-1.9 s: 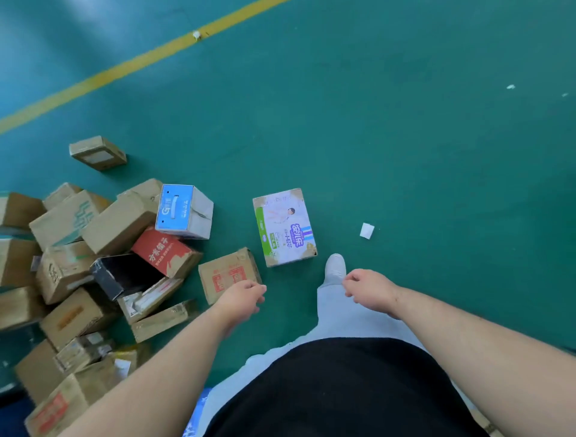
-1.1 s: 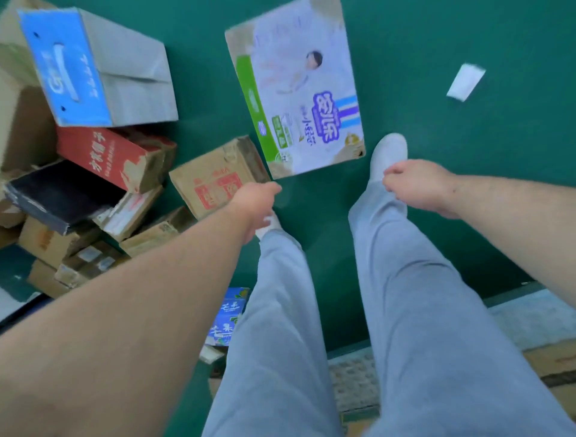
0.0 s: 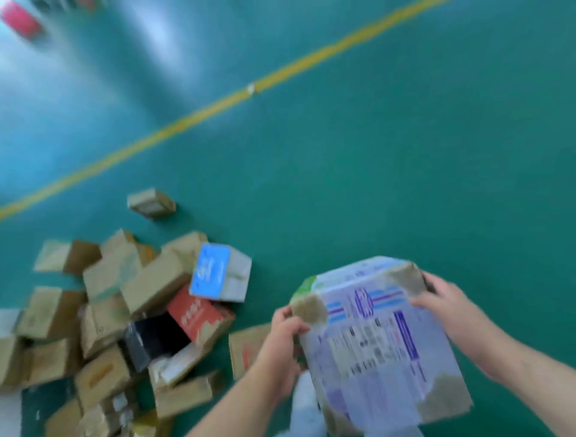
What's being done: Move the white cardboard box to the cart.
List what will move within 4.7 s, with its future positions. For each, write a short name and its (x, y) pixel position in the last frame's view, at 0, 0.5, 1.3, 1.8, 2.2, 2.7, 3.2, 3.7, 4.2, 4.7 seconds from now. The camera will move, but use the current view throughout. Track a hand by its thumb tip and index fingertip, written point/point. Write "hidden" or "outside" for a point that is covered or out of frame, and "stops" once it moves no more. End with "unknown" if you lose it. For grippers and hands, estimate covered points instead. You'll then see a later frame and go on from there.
white diaper box with purple and green print: (378, 347) (541, 422) hidden hidden hidden hidden hidden hidden hidden hidden
left hand: (308, 335)/(309, 312) (331, 353)/(373, 320) unknown

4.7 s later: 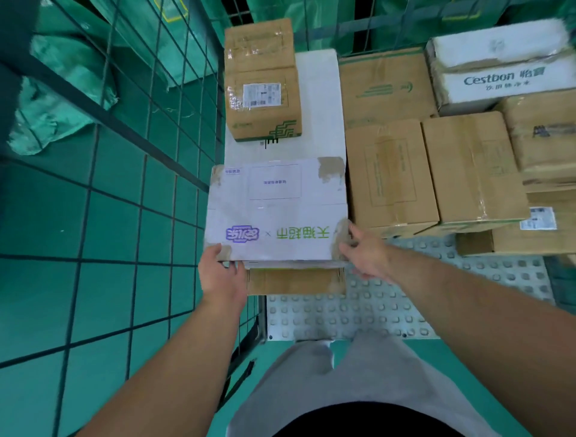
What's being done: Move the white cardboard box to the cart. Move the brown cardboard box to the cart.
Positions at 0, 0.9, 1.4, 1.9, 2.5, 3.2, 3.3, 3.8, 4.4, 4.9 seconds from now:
left hand: (231, 246)/(235, 244) (544, 409)/(541, 419) outside outside outside outside outside outside outside outside
right hand: (341, 244)/(344, 220) outside outside outside outside outside outside outside outside outside

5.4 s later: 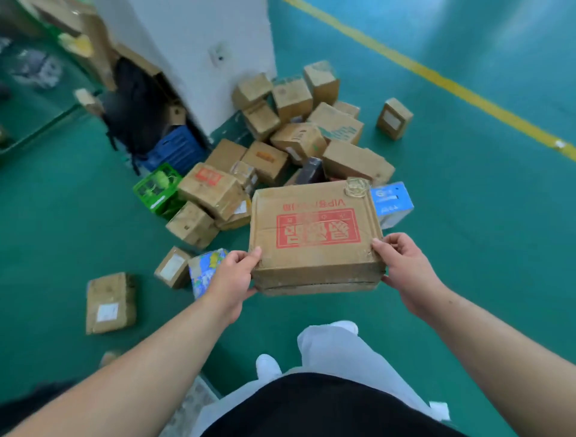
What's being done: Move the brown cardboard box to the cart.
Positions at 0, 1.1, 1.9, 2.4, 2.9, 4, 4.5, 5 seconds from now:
brown cardboard box with red VIP print: (315, 236) outside outside outside outside outside outside outside
left hand: (259, 248)/(257, 260) outside unknown
right hand: (373, 237)/(377, 248) outside outside outside outside outside outside outside

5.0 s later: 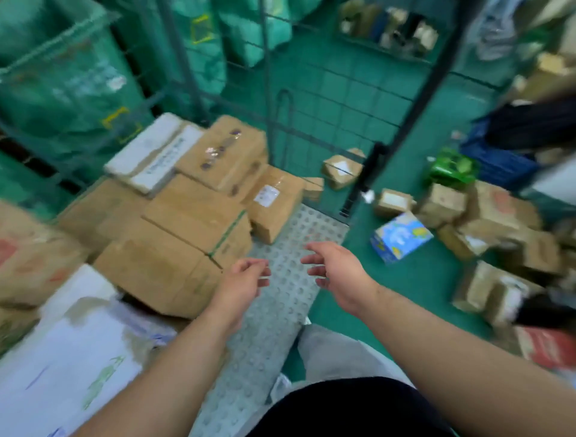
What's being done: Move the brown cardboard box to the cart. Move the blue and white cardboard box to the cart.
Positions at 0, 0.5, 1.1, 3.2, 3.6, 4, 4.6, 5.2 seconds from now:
blue and white milk box: hidden outside outside outside outside outside (473, 315) (304, 281)
left hand: (262, 263)/(267, 266) (431, 299)/(441, 303) outside outside outside outside (530, 358)/(479, 361) (313, 315)/(316, 325)
right hand: (310, 247)/(306, 249) (515, 321)/(499, 318) outside outside outside outside outside/(575, 349) (365, 252)/(356, 259)

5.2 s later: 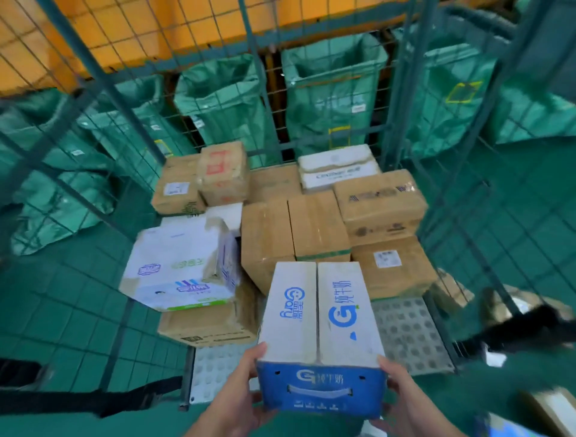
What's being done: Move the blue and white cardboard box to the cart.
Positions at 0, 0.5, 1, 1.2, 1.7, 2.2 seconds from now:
blue and white milk box: (320, 338) (292, 247) (269, 199) (271, 180) (270, 163) (272, 162)
left hand: (273, 350)/(281, 368) (248, 251)/(263, 264) (222, 213)/(239, 213) (259, 195)/(272, 207) (268, 184)/(270, 186) (272, 182)/(273, 181)
right hand: (365, 363)/(366, 367) (329, 259)/(331, 271) (280, 208)/(295, 217) (290, 185)/(297, 193) (294, 181)/(292, 180) (290, 188)/(291, 186)

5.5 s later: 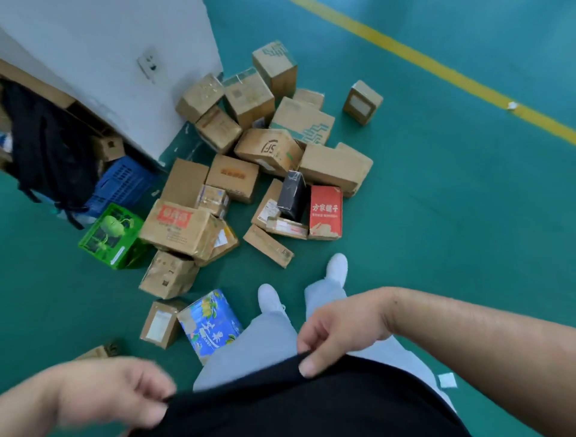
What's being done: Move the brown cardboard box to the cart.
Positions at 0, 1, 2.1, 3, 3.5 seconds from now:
long brown cardboard box with shipping label: (331, 167) (331, 167) (365, 187) outside outside

